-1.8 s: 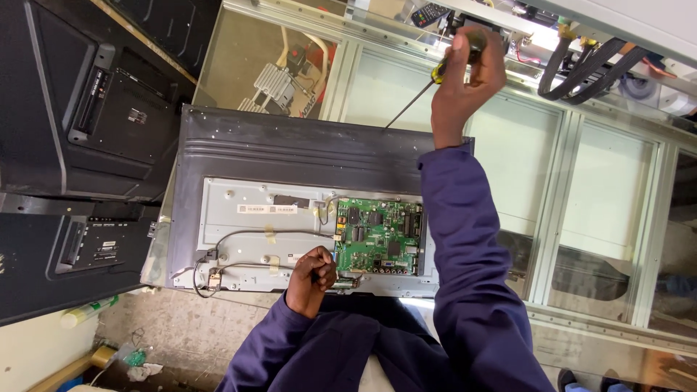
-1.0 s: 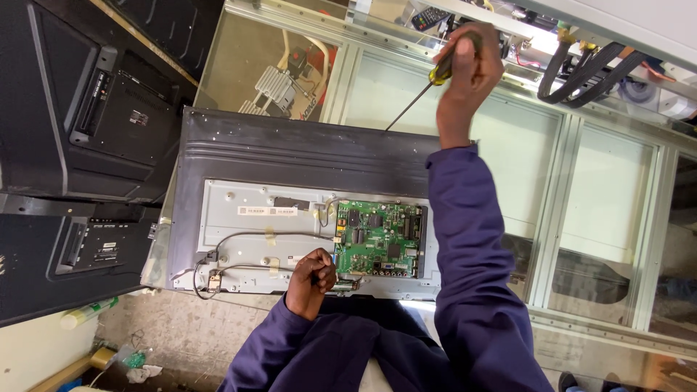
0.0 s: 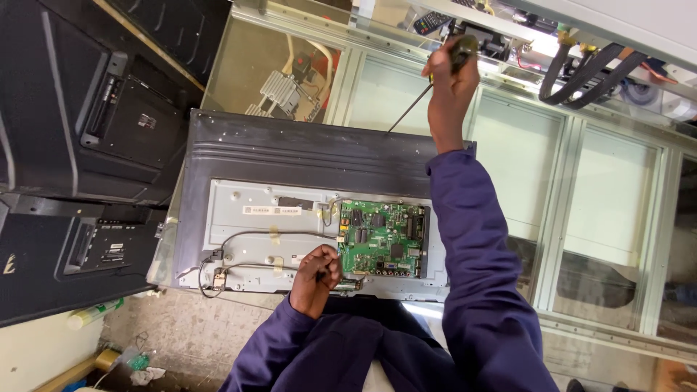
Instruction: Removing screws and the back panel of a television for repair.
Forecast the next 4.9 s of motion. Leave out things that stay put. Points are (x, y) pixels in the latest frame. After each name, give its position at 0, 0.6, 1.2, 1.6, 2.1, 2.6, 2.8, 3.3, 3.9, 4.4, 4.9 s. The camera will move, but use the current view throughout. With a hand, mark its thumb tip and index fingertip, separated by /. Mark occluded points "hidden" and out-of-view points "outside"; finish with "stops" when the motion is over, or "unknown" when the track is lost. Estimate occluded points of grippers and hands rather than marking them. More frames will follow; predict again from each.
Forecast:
long screwdriver with yellow and black handle: (433, 83) (547, 193) (580, 335) (571, 364) (565, 368) (561, 364) (563, 362) (577, 368) outside (596, 382) (650, 300)
handful of small black screws: hidden (345, 284) (357, 304) (356, 307) (361, 312) (368, 318) (369, 315) hidden hidden hidden hidden
left hand: (331, 258)/(333, 258) (315, 262)/(363, 232) (319, 274)/(383, 250) (326, 279)/(384, 254) (347, 294)/(389, 263) (364, 301)/(397, 269) (377, 309)/(398, 269) (390, 303)/(403, 285) (401, 296)/(406, 293) (401, 280)/(407, 275) (409, 265)/(419, 281)
right hand: (449, 58)/(441, 61) (535, 183)/(548, 178) (613, 345)/(608, 348) (613, 378)/(621, 371) (598, 382)/(606, 376) (586, 379)/(546, 376) (589, 375)/(549, 375) (594, 376)/(569, 373) (600, 390)/(602, 387) (580, 370)/(569, 366) (630, 282)/(634, 280)

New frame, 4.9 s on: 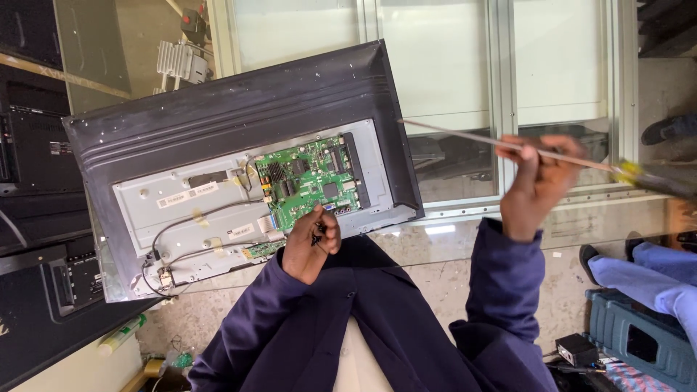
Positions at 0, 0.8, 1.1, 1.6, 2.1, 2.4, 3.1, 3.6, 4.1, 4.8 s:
long screwdriver with yellow and black handle: (561, 157) (495, 64) (475, 55) (448, 27) (449, 39) (447, 41) (449, 59) stops
left hand: (321, 207)/(337, 219) (310, 205)/(300, 232) (311, 206)/(302, 232) (309, 208)/(302, 233) (309, 208)/(302, 234) (301, 210)/(294, 235) (283, 220)/(279, 246) (285, 220)/(279, 246) (282, 227)/(279, 253) (282, 234)/(279, 261)
right hand: (535, 145)/(544, 140) (461, 70)/(468, 70) (446, 65)/(451, 68) (430, 38)/(424, 38) (426, 38)/(438, 41) (443, 36)/(452, 1) (500, 39)/(458, 23) (491, 33)/(463, 26) (484, 8)/(471, 8) (495, 17)/(455, 24)

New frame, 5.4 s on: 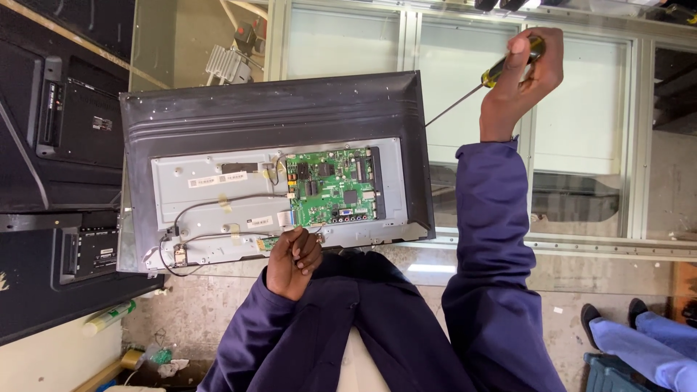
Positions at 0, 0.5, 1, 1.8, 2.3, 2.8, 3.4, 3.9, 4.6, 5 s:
long screwdriver with yellow and black handle: (486, 83) (491, 70) (501, 177) (499, 269) (481, 278) (474, 274) (485, 157) (458, 161) (451, 170) (451, 170)
handful of small black screws: hidden (302, 242) (298, 247) (294, 255) (295, 255) (291, 254) (290, 254) (269, 272) (259, 268) (257, 261)
left hand: (302, 230)/(295, 255) (276, 222)/(319, 194) (279, 234)/(324, 194) (282, 271)/(325, 203) (304, 260)/(321, 207) (281, 257)/(322, 203) (300, 239)/(314, 210) (277, 261)/(283, 231) (261, 252)/(282, 225) (261, 252)/(278, 227)
right hand: (522, 41)/(508, 48) (462, 83)/(459, 89) (531, 163)/(545, 170) (568, 279)/(576, 276) (545, 287)/(562, 279) (533, 277)/(551, 272) (493, 179)/(490, 182) (459, 170)/(463, 172) (424, 269)/(416, 275) (400, 305)/(390, 295)

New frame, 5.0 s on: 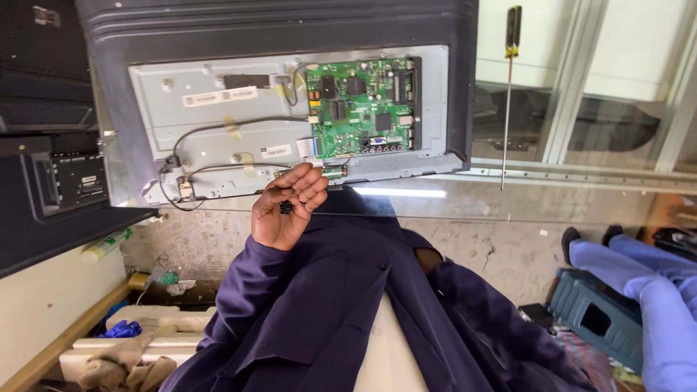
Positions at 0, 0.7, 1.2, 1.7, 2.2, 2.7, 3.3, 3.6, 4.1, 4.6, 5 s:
long screwdriver with yellow and black handle: (509, 93) (509, 93) (509, 93) (509, 93) (509, 93) (506, 87) (641, 230) (624, 229) (619, 219) (536, 205) (541, 187)
left hand: (289, 196)/(307, 166) (291, 202)/(314, 174) (290, 202)/(311, 178) (375, 233)/(383, 232) (379, 234)/(379, 232) (368, 207)/(370, 218) (393, 195)/(396, 198) (398, 198)/(398, 198) (393, 194)/(393, 193) (392, 190)/(391, 192) (386, 185)/(392, 170)
right hand: (422, 242)/(410, 231) (410, 255)/(404, 244) (414, 254)/(410, 243) (398, 249)/(404, 245) (435, 191)/(437, 187) (506, 146)/(512, 148) (525, 202)/(527, 202) (484, 209)/(496, 211) (483, 204)/(494, 207) (463, 199)/(470, 201) (475, 178)/(485, 182)

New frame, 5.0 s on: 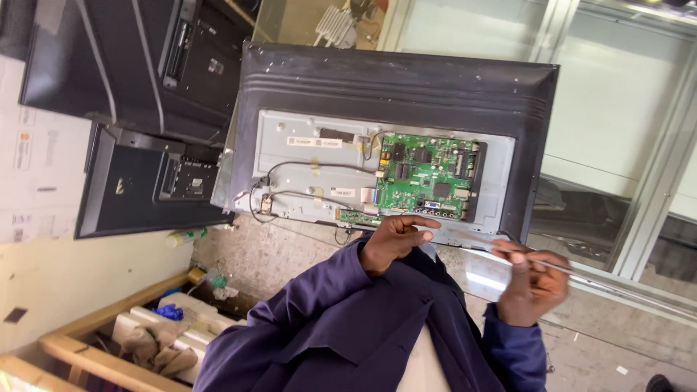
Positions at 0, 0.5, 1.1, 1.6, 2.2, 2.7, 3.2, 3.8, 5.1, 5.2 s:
long screwdriver with yellow and black handle: (583, 278) (617, 238) outside (683, 226) (651, 204) (662, 189) (640, 190) (655, 200) (671, 219) (671, 214)
left hand: (429, 236)/(439, 226) (428, 233)/(438, 231) (421, 236)/(427, 234) (420, 234)/(426, 233) (423, 234)/(429, 232) (422, 235)/(428, 234) (423, 236)/(429, 234) (423, 236)/(430, 235) (396, 235)/(403, 234) (394, 236)/(402, 235)
right hand: (514, 251)/(523, 257) (598, 221)/(616, 230) (575, 204)/(591, 210) (566, 197)/(580, 201) (553, 185)/(563, 197) (558, 188)/(566, 199) (553, 191)/(554, 190) (564, 185)/(565, 198) outside outside

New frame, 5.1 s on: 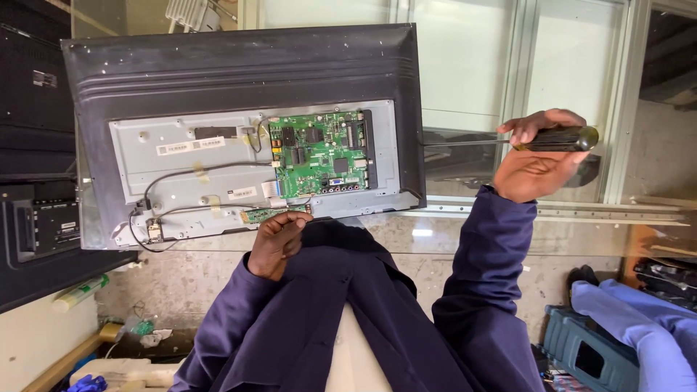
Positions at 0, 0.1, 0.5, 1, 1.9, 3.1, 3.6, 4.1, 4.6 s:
long screwdriver with yellow and black handle: (510, 142) (509, 137) (511, 136) (508, 134) (510, 133) (508, 138) (518, 117) (538, 114) (472, 144)
left hand: (303, 221)/(311, 218) (302, 223)/(310, 219) (301, 224)/(309, 220) (301, 225)/(309, 222) (302, 226)/(309, 222) (299, 228)/(306, 226) (292, 219)/(305, 218) (283, 204)/(317, 179) (308, 234)/(316, 183)
right hand: (589, 156)/(568, 107) (577, 148)/(549, 121) (601, 145)/(555, 117) (585, 128)/(548, 110) (583, 128)/(550, 120) (562, 125)/(526, 123) (523, 108)/(519, 103) (518, 137)/(507, 137) (472, 158)/(468, 156)

